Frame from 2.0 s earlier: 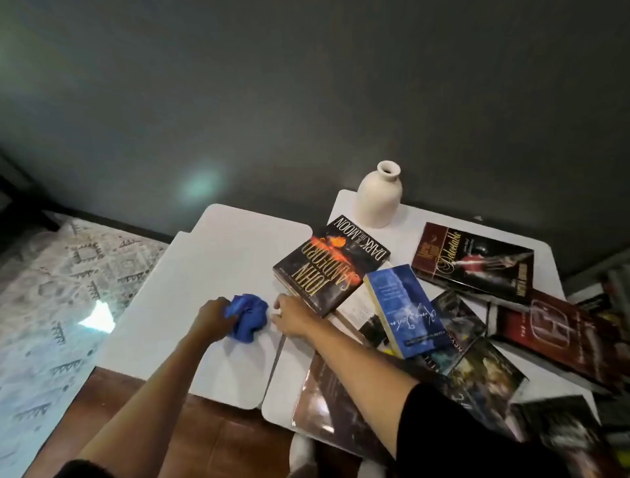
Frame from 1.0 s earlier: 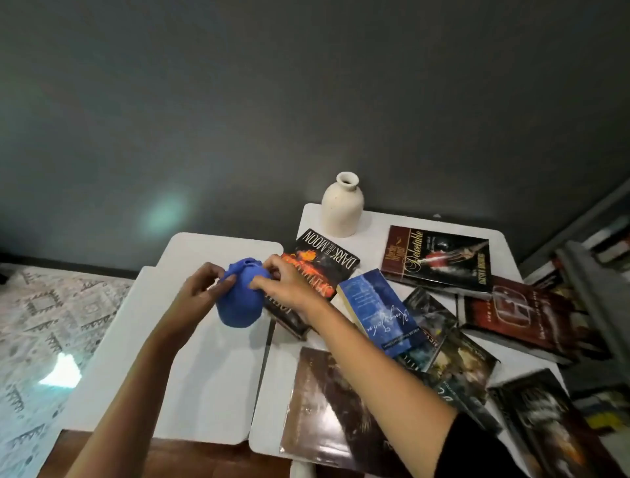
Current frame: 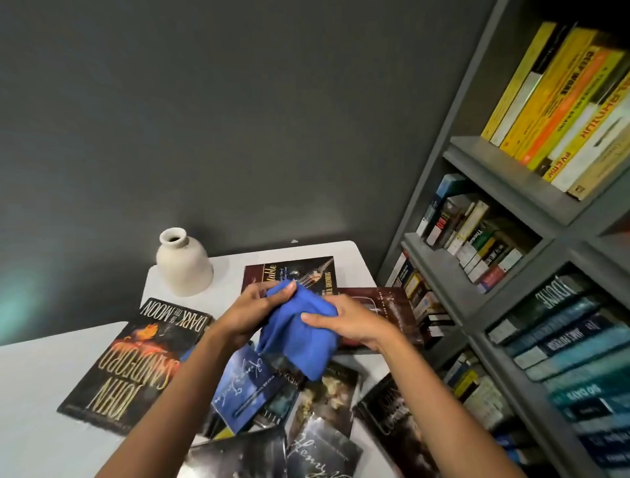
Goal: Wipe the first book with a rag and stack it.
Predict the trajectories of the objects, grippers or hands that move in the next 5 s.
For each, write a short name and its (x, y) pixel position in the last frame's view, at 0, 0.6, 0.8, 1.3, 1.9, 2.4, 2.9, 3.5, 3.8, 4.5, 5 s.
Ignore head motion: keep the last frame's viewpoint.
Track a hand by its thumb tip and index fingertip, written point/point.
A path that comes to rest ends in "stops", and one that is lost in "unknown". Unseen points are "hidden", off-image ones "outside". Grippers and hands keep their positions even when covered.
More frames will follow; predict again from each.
blue rag: (298, 330) (352, 328) (343, 331) (347, 328) (368, 321) (393, 324) (355, 324) (340, 327) (323, 316) (363, 293) (344, 284)
black and maroon 'Murder Most Delectable' book: (290, 275) (289, 293) (288, 292) (286, 292) (291, 280) (282, 292) (284, 319) (287, 327) (295, 328) (307, 349) (308, 343)
left hand: (298, 284)/(302, 297) (239, 289)/(238, 310) (243, 281)/(245, 305) (242, 269)/(251, 299) (253, 269)/(251, 276) (232, 294)/(236, 294) (230, 321)/(230, 324) (234, 329)/(233, 324) (242, 329)/(245, 325) (249, 344)/(253, 340) (257, 338)/(258, 334)
right hand: (301, 318)/(300, 310) (332, 296)/(336, 306) (324, 295)/(331, 309) (333, 297)/(335, 308) (348, 290)/(344, 291) (380, 299)/(378, 298) (339, 328)/(347, 304) (334, 335)/(331, 308) (318, 329)/(314, 301) (362, 300)/(352, 278) (343, 293)/(335, 270)

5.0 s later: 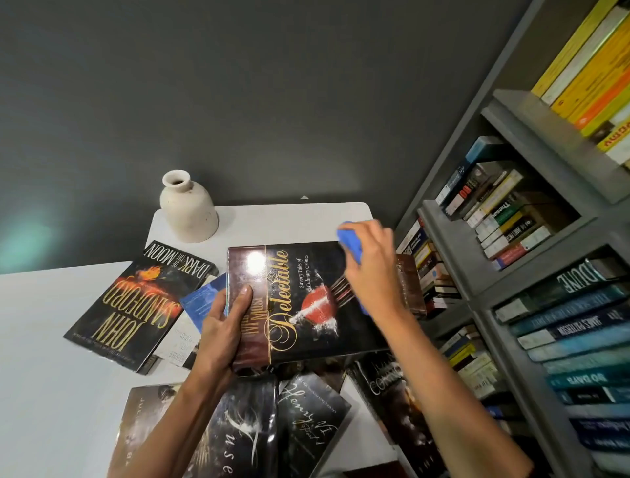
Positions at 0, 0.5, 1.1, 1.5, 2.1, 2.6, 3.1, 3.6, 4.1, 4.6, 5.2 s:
blue rag: (350, 244) (334, 252) (331, 277) (310, 277) (301, 269) (281, 290) (282, 294) (299, 291) (321, 289) (303, 291) (267, 313)
black and maroon 'Murder Most Delectable' book: (307, 301) (308, 296) (307, 300) (308, 300) (310, 306) (313, 314) (317, 299) (308, 297) (293, 294) (296, 290) (294, 278)
left hand: (254, 290)/(256, 286) (258, 279)/(254, 277) (252, 285)/(254, 284) (252, 285)/(254, 283) (254, 285)/(258, 285) (260, 281)/(263, 282) (259, 277)/(261, 282) (247, 279)/(247, 280) (239, 278)/(232, 279) (238, 279)/(240, 279) (234, 270)/(235, 271)
right hand: (348, 254)/(342, 229) (321, 250)/(332, 240) (318, 277)/(324, 264) (299, 289)/(301, 269) (290, 278)/(285, 263) (273, 307)/(266, 295) (278, 308)/(271, 286) (291, 302)/(286, 283) (307, 295)/(308, 279) (295, 298)/(294, 279) (262, 319)/(259, 302)

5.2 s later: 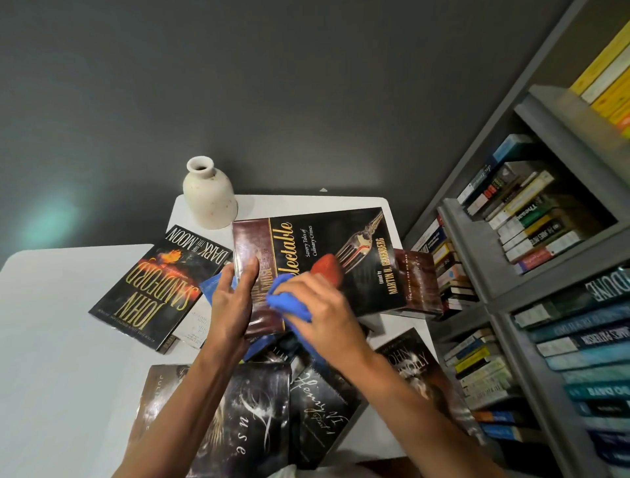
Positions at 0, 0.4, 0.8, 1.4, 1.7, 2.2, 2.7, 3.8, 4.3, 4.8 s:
blue rag: (287, 302) (315, 240) (334, 242) (276, 268) (271, 291) (311, 305) (369, 264) (272, 320) (331, 275) (339, 272)
black and maroon 'Murder Most Delectable' book: (315, 268) (324, 279) (332, 290) (333, 299) (328, 287) (313, 267) (302, 262) (300, 253) (290, 264) (293, 273)
left hand: (257, 257)/(257, 258) (268, 263)/(268, 261) (278, 274)/(277, 270) (256, 274)/(274, 290) (255, 270)/(269, 272) (245, 269)/(257, 275) (249, 272)/(259, 265) (230, 244)/(257, 257) (223, 259)/(246, 257) (235, 276)/(250, 275)
right hand: (282, 307)/(280, 290) (306, 244)/(314, 226) (323, 243)/(330, 229) (277, 275)/(264, 253) (268, 299)/(262, 278) (301, 314)/(302, 291) (359, 246)/(386, 245) (286, 325)/(256, 302) (335, 287)/(322, 254) (329, 274)/(338, 247)

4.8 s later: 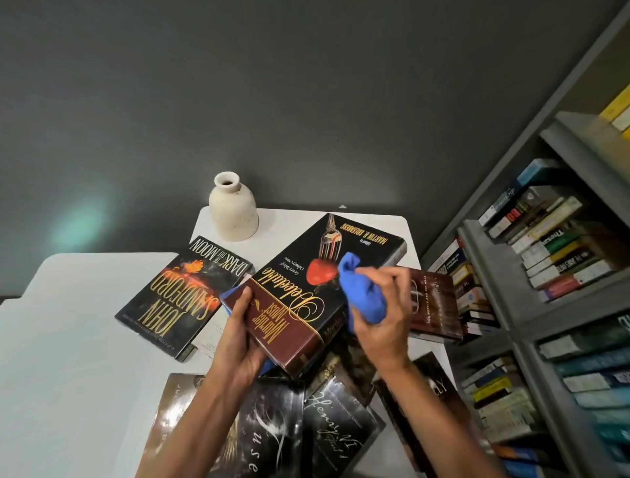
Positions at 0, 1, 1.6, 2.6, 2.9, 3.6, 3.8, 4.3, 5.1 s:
blue rag: (361, 293) (430, 185) (412, 216) (397, 243) (381, 279) (348, 268) (390, 271) (366, 272) (377, 295)
black and maroon 'Murder Most Delectable' book: (313, 290) (348, 277) (340, 280) (316, 296) (311, 294) (317, 298) (309, 310) stops
left hand: (257, 290)/(271, 290) (254, 276)/(311, 288) (269, 261)/(290, 259) (244, 263)/(266, 277) (238, 259)/(261, 273) (245, 264)/(266, 280) (241, 277)/(262, 294) (251, 281)/(267, 295) (246, 287)/(265, 297)
right hand: (350, 294)/(361, 268) (428, 169)/(425, 177) (414, 198)/(413, 207) (381, 243)/(388, 233) (371, 288)/(369, 269) (348, 287)/(345, 257) (380, 286)/(389, 265) (357, 267)/(368, 263) (370, 293)/(376, 286)

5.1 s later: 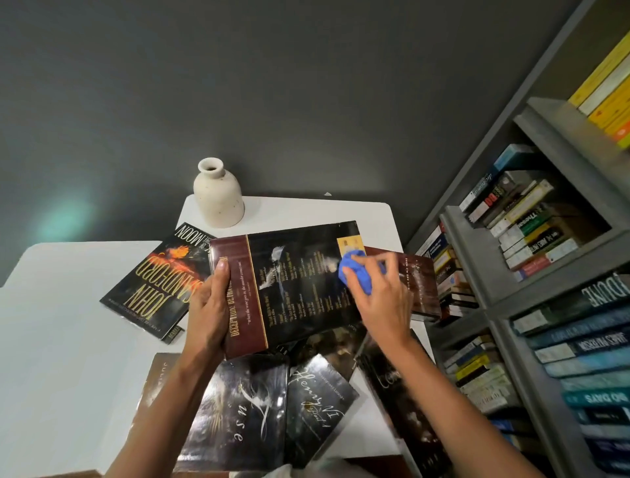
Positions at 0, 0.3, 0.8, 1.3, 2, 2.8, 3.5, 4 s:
blue rag: (354, 270) (316, 288) (357, 257) (321, 229) (253, 291) (261, 232) (261, 287) (259, 252)
black and maroon 'Murder Most Delectable' book: (293, 286) (291, 274) (283, 272) (294, 278) (301, 272) (309, 279) (295, 275) (305, 267)
left hand: (227, 263)/(246, 273) (219, 251)/(241, 271) (217, 255)/(241, 266) (229, 246)/(251, 262) (233, 239)/(255, 257) (247, 243)/(264, 257) (222, 248)/(248, 257) (236, 231)/(259, 244)
right hand: (347, 267)/(354, 262) (308, 292)/(316, 277) (347, 251)/(355, 249) (308, 227)/(318, 219) (237, 300)/(245, 278) (251, 229)/(263, 223) (248, 289)/(260, 275) (245, 252)/(260, 241)

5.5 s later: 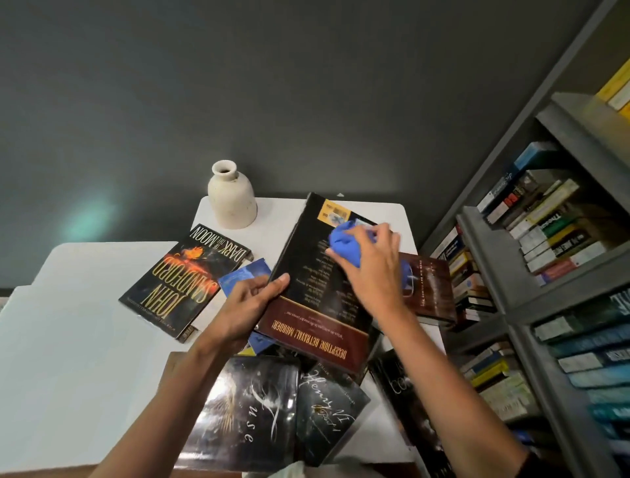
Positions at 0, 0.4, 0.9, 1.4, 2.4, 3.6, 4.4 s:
blue rag: (348, 244) (297, 316) (393, 304) (403, 322) (435, 233) (434, 268) (399, 224)
black and maroon 'Murder Most Delectable' book: (325, 286) (314, 264) (305, 259) (333, 280) (368, 220) (361, 211) (358, 213)
left hand: (289, 277)/(294, 288) (278, 266)/(285, 288) (269, 273)/(275, 281) (312, 291)/(298, 288) (381, 229)/(378, 209) (314, 220)/(318, 224) (312, 227)/(320, 225)
right hand: (328, 248)/(350, 235) (284, 321)/(293, 305) (390, 257)/(388, 283) (365, 294)/(360, 295) (409, 168)/(386, 211) (405, 243)/(400, 243) (392, 219)/(394, 209)

